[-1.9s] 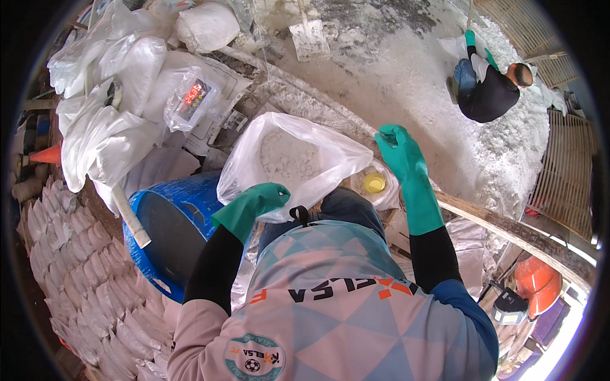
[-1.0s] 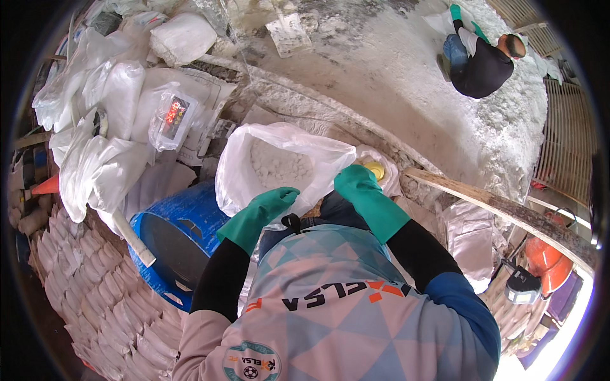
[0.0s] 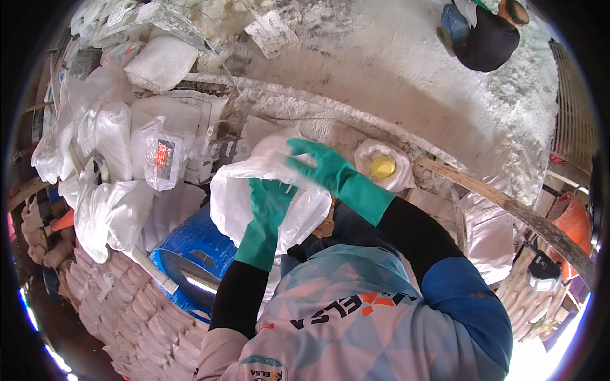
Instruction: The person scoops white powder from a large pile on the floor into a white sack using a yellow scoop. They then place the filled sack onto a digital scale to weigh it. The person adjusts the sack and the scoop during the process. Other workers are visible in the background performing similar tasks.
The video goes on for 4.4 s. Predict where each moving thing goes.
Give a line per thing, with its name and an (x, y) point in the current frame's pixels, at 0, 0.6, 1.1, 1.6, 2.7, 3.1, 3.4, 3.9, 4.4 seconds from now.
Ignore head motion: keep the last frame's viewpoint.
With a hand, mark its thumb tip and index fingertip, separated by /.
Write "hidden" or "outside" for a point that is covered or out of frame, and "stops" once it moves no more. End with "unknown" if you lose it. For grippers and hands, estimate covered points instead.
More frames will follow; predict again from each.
white sack of powder: (270, 186) (271, 185) (270, 184) (273, 187) (249, 200) (262, 189) (265, 190) (274, 181) (276, 179)
left hand: (248, 175)/(272, 162) (243, 196)/(262, 181) (266, 180)/(275, 164) (276, 201)/(278, 203) (258, 248)/(261, 242) (258, 230)/(253, 214) (246, 238)/(253, 229) (263, 214)/(261, 207) (252, 228)/(256, 222)
right hand: (293, 166)/(291, 151) (321, 133)/(322, 120) (291, 169)/(292, 153) (305, 148)/(305, 141) (259, 228)/(253, 226) (266, 222)/(255, 220) (267, 222)/(255, 222) (271, 202)/(268, 190) (318, 129)/(321, 120)

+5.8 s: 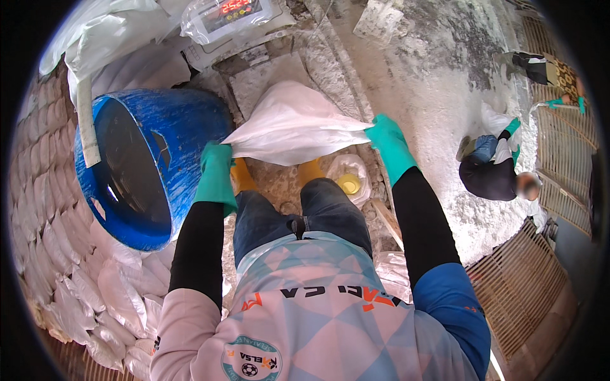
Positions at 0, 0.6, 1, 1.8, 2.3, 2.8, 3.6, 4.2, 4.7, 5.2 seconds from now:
portable bag sewing machine: hidden hidden hidden hidden hidden hidden (269, 285) (267, 281) (281, 285) (328, 277)
left hand: (223, 146)/(226, 140) (224, 153)/(229, 145) (226, 155)/(225, 150) (237, 150)/(230, 141) (351, 218)/(339, 200) (327, 268)/(322, 256) (278, 192)/(269, 184) (242, 209)/(236, 202) (202, 193)/(204, 197) (222, 166)/(225, 167)
right hand: (370, 129)/(373, 122) (374, 128)/(376, 127) (375, 132)/(379, 122) (388, 125)/(389, 123) (422, 139)/(404, 99) (413, 272)/(400, 233) (279, 305)/(274, 309) (274, 295)/(272, 289) (294, 296)/(289, 297) (355, 286)/(348, 287)

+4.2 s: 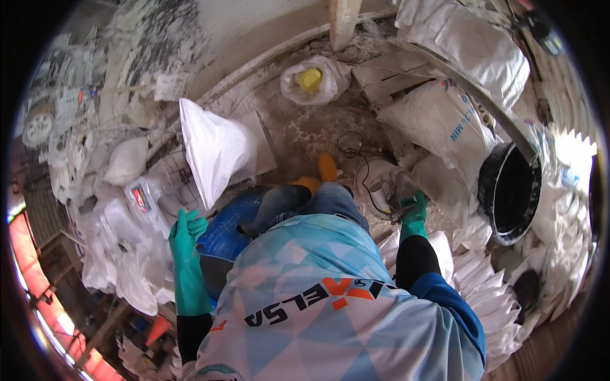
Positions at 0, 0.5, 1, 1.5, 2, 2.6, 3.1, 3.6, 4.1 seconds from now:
white sack of powder: (215, 150) (215, 150) (215, 150) (214, 147) (231, 147) (230, 143) (231, 144) (229, 144) (227, 147)
portable bag sewing machine: (393, 193) (390, 179) (343, 119) (231, 77) (175, 69) (163, 84) (162, 95) (170, 102) (171, 119)
left hand: (181, 213)/(194, 214) (200, 233)/(212, 232) (190, 215)/(199, 212) (203, 172)/(188, 173) (220, 174)/(212, 177) (221, 174)/(221, 176) (220, 173)/(222, 174) (221, 175)/(222, 176) (221, 181)/(221, 180)
right hand: (420, 191)/(415, 191) (421, 166)/(419, 174) (369, 79)/(374, 89) (221, 51)/(234, 47) (191, 56)/(189, 57) (179, 55)/(180, 68) (174, 66)/(178, 75) (184, 71)/(185, 85) (180, 88)/(183, 101)

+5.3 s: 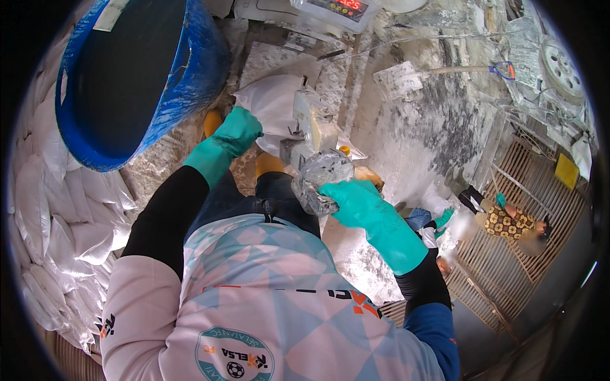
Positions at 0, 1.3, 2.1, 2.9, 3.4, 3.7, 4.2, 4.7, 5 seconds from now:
white sack of powder: (272, 110) (258, 102) (280, 110) (295, 122) stops
portable bag sewing machine: (319, 157) (309, 151) (354, 141) (253, 255) (186, 223) (170, 214) (174, 211) (178, 207) (184, 204)
left hand: (254, 131)/(254, 132) (270, 126)/(270, 104) (272, 135)/(274, 124) (227, 137)/(231, 132) (222, 176)/(223, 158) (220, 198)/(223, 183) (212, 181)/(216, 165) (196, 171)/(197, 154) (199, 170)/(199, 154)
right hand: (335, 209)/(323, 192) (329, 195)/(327, 176) (363, 144)/(366, 133) (276, 286)/(270, 284) (195, 275)/(192, 273) (171, 267)/(169, 265) (171, 269)/(170, 265) (176, 268)/(175, 262) (176, 270)/(172, 261)

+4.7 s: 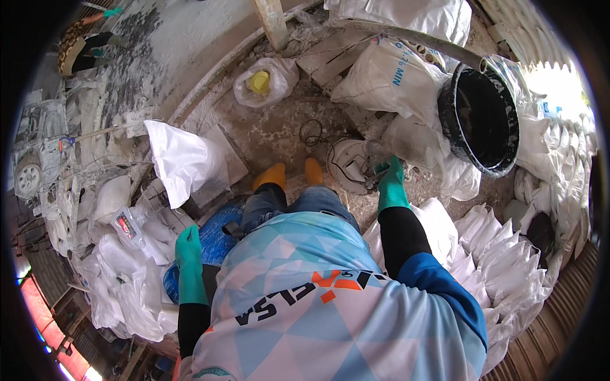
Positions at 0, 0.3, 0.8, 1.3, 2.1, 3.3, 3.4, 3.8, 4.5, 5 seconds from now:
white sack of powder: (186, 162) (186, 162) (186, 162) (186, 162) (186, 162) (195, 162) (197, 162) (198, 162) (198, 148) (178, 125)
left hand: (194, 228)/(195, 229) (197, 224)/(198, 226) (190, 218)/(193, 219) (181, 211)/(190, 198) (214, 210)/(215, 210) (204, 155)/(205, 174) (206, 154)/(206, 174) (207, 156)/(203, 173) (207, 147)/(210, 155) (188, 149)/(187, 148)
right hand: (395, 156)/(389, 159) (398, 155)/(395, 161) (403, 136)/(420, 140) (259, 61)/(279, 51) (176, 110)/(179, 98) (197, 161)/(179, 159) (195, 162)/(177, 159) (192, 163)/(179, 162) (200, 129)/(187, 133) (183, 104)/(175, 94)

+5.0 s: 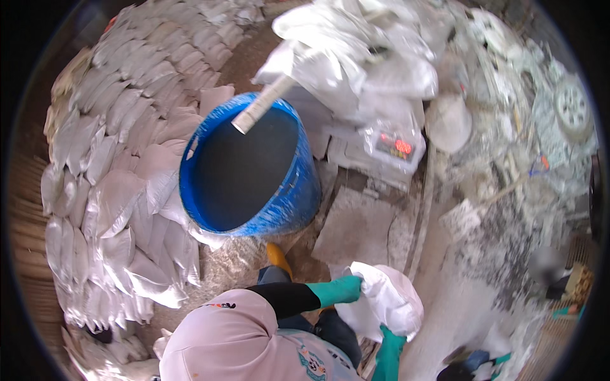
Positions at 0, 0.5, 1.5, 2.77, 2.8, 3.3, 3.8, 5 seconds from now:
white sack of powder: (381, 300) (359, 197) (140, 131) hidden hidden hidden hidden hidden
left hand: (353, 292)/(358, 288) (235, 248)/(243, 212) (156, 238)/(163, 238) (248, 220)/(250, 216) (254, 225)/(256, 220) (284, 244)/(286, 237) (293, 211)/(295, 207) (352, 235)/(355, 230)
right hand: (381, 325)/(401, 320) (450, 8)/outside (328, 197)/(340, 195) (405, 322)/(411, 322) (403, 323)/(408, 323) (411, 319)/(411, 321) (367, 353)/(372, 354) outside

